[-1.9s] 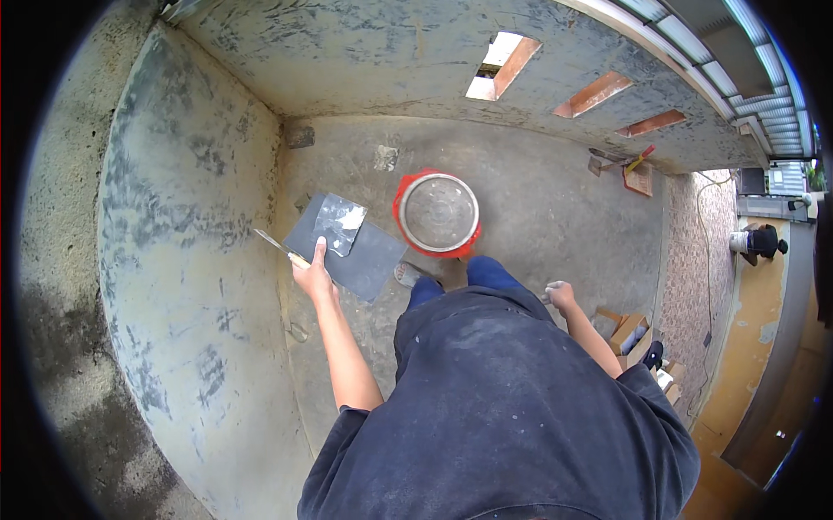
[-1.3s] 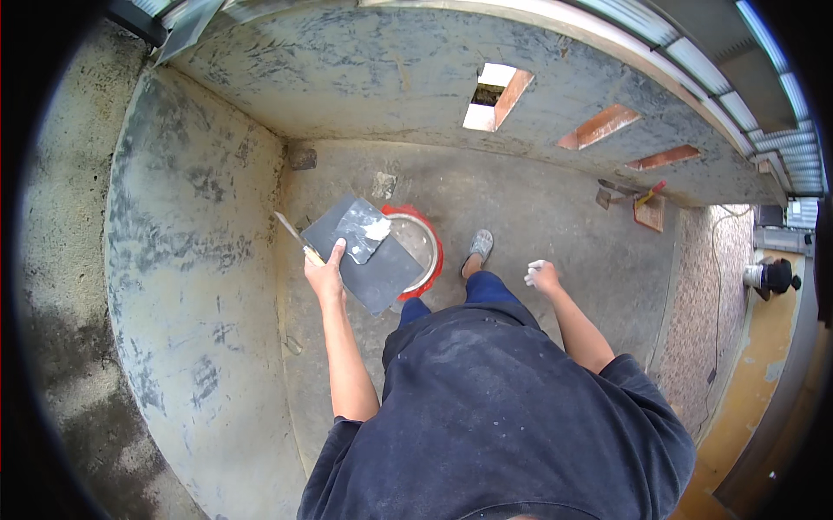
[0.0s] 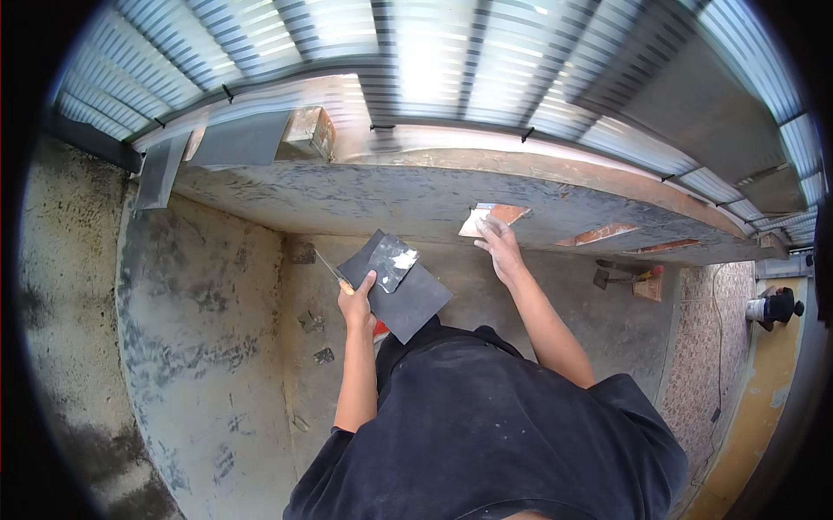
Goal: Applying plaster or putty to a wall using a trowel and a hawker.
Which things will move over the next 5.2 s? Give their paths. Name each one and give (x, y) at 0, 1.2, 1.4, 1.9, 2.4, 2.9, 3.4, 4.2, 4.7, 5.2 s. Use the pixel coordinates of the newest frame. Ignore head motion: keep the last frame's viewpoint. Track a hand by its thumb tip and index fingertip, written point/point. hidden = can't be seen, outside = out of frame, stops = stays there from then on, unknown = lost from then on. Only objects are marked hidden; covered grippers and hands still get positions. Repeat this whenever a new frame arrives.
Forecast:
large black flexible sheet: (404, 296) (365, 286) (356, 299) (340, 278) (346, 286) (373, 300) (389, 303) (403, 287) (398, 279) (393, 279)
small metal scraper plate with putty: (391, 261) (333, 264) (326, 284) (312, 264) (323, 267) (365, 276) (392, 279) (413, 276) (408, 268) (403, 266)
wooden-handled putty knife: (336, 274) (303, 304) (299, 328) (285, 307) (287, 298) (325, 289) (353, 267) (390, 257) (386, 250) (377, 250)
left hand: (374, 274)/(362, 269) (329, 283)/(325, 283) (323, 300)/(319, 301) (307, 283)/(304, 286) (315, 281)/(309, 282) (352, 283)/(348, 283) (378, 279)/(373, 274) (402, 273)/(397, 268) (399, 266)/(390, 266) (392, 264)/(386, 263)
right hand: (481, 225)/(484, 218) (489, 207)/(486, 200) (487, 208)/(484, 200) (492, 209)/(490, 201) (495, 212)/(498, 206) (492, 211)/(496, 202) (498, 195)/(492, 188) (502, 176)/(497, 171) (507, 170)/(502, 165) (505, 166)/(500, 161)

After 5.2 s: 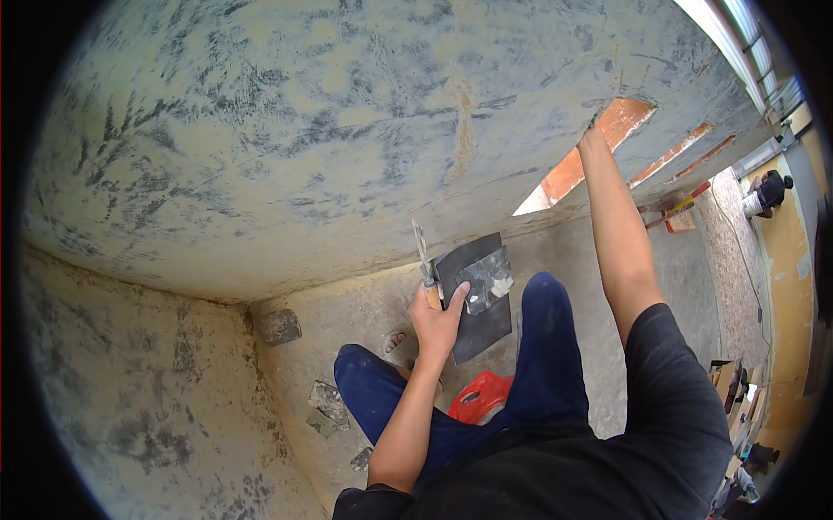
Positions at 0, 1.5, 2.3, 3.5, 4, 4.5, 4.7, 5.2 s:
large black flexible sheet: (478, 309) (501, 294) (504, 307) (475, 282) (431, 296) (424, 307) (419, 306) (421, 313)
small metal scraper plate with putty: (487, 279) (513, 262) (518, 272) (481, 236) (472, 239) (495, 238) (489, 246) (503, 262)
wooden-handled putty knife: (427, 268) (438, 261) (432, 262) (393, 236) (372, 249) (369, 265) (364, 263) (382, 260)
left hand: (467, 284)/(451, 287) (485, 272)/(468, 266) (487, 277)/(466, 265) (451, 245)/(427, 240) (414, 274)/(396, 268) (412, 288)/(392, 284) (406, 285)/(385, 284) (413, 294)/(387, 294)
right hand: (562, 92)/(550, 89) (565, 379)/(561, 393) (560, 377)/(564, 385) (481, 226)/(487, 206) (476, 229)/(470, 223) (500, 216)/(488, 219) (493, 231)/(483, 230) (503, 251)/(496, 233)

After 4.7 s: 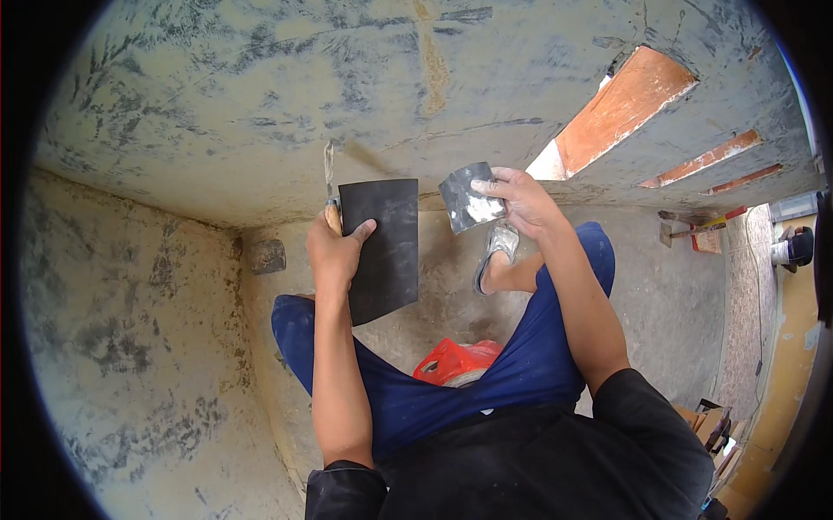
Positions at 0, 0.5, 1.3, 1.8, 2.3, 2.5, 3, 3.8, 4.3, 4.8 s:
large black flexible sheet: (383, 250) (386, 259) (443, 272) (468, 261) (484, 256) (484, 254) (457, 226) (425, 257) (447, 283) (392, 239)
small metal scraper plate with putty: (471, 196) (493, 223) (554, 159) (548, 166) (548, 166) (548, 166) (531, 192) (542, 167) stops
wooden-handled putty knife: (331, 194) (354, 195) (432, 198) (465, 196) (474, 194) (474, 197) (444, 189) (407, 189) (452, 217) (502, 223)
left hand: (371, 224)/(351, 220) (380, 236)/(354, 231) (444, 247)/(422, 235) (467, 246)/(444, 233) (480, 247)/(467, 229) (481, 248)/(472, 227) (446, 228)/(425, 223) (423, 235)/(402, 224) (437, 257)/(433, 240) (378, 224)/(368, 213)
right hand: (478, 181)/(470, 179) (497, 211)/(493, 190) (555, 150)/(556, 144) (545, 159)/(554, 157) (505, 202)/(506, 212) (501, 211)/(491, 226) (538, 189)/(535, 191) (563, 177)/(562, 178) (462, 217)/(462, 221) (499, 216)/(488, 219)

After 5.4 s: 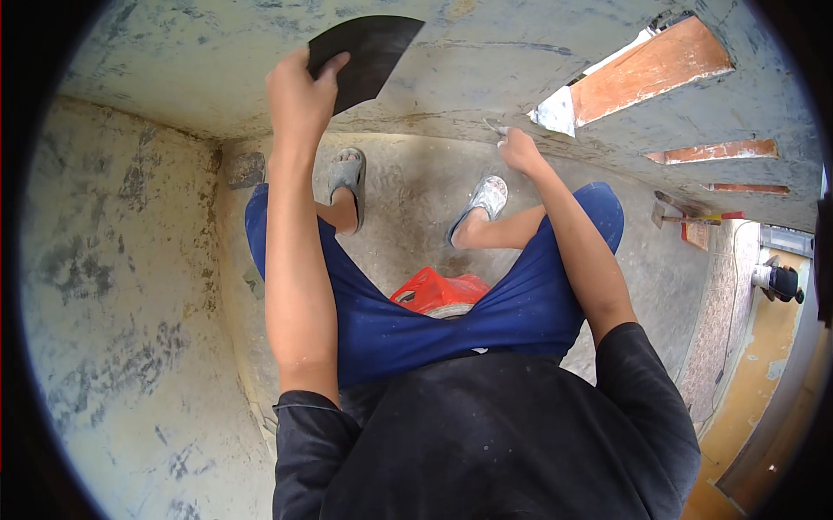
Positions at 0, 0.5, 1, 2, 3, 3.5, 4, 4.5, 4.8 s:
large black flexible sheet: (367, 57) (381, 68) (402, 67) (354, 90) (351, 87) (329, 94) (345, 74) (328, 79) (323, 78)
wooden-handled putty knife: (498, 131) (497, 122) (497, 125) (488, 123) (484, 123) (473, 123) (469, 124) (462, 125) (459, 122)
left hand: (342, 51)/(325, 55) (364, 60)/(343, 60) (378, 59)/(369, 52) (338, 85)/(328, 79) (330, 85)/(316, 79) (314, 86)/(298, 79) (325, 71)/(307, 68) (310, 76)/(289, 77) (307, 75)/(281, 80)
right hand: (500, 142)/(502, 133) (495, 131)/(497, 126) (495, 132)/(498, 127) (486, 127)/(485, 121) (482, 127)/(481, 121) (471, 128)/(470, 122) (468, 126)/(466, 122) (462, 128)/(460, 123) (458, 125)/(457, 121)

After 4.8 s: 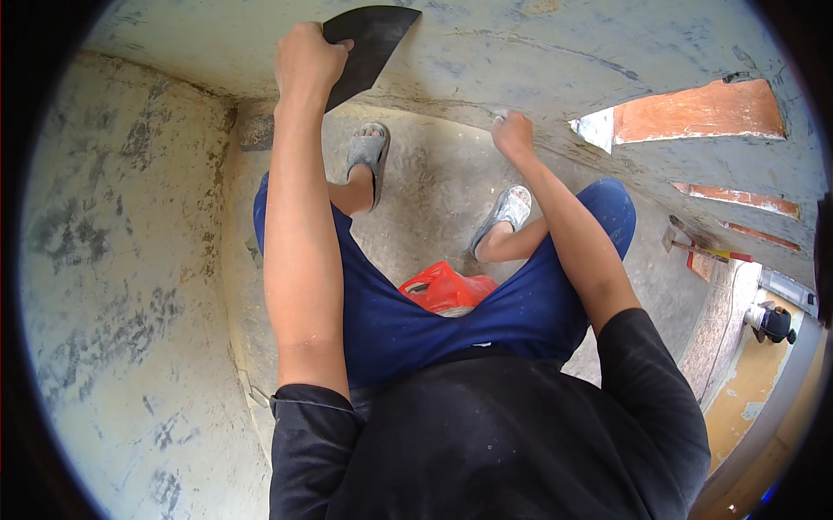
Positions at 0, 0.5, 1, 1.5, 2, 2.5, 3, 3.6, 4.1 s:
large black flexible sheet: (370, 48) (386, 45) (406, 36) (394, 37) (401, 36) (418, 37) (444, 35) (432, 33) (435, 34)
left hand: (352, 42)/(322, 42) (364, 39)/(341, 34) (385, 33)/(359, 30) (370, 41)/(352, 40) (377, 39)/(357, 37) (392, 37)/(378, 32) (417, 32)/(401, 27) (405, 32)/(387, 27) (407, 36)/(387, 30)

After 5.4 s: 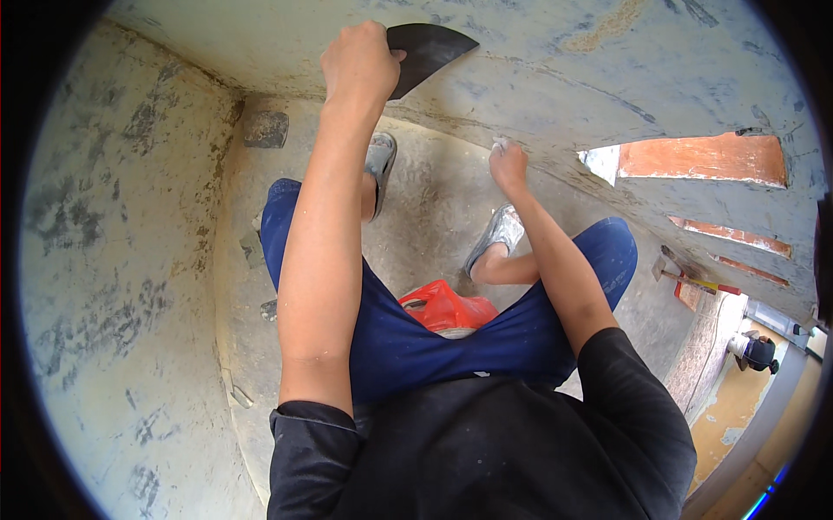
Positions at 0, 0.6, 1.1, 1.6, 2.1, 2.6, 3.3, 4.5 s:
large black flexible sheet: (427, 53) (419, 53) (383, 63) (375, 72) (379, 78) (383, 83) (396, 79) (396, 78)
left hand: (402, 54)/(375, 53) (398, 53)/(370, 49) (361, 64)/(332, 60) (352, 74)/(322, 74) (356, 77)/(330, 72) (362, 82)/(337, 75) (372, 76)/(347, 69) (375, 76)/(349, 68)

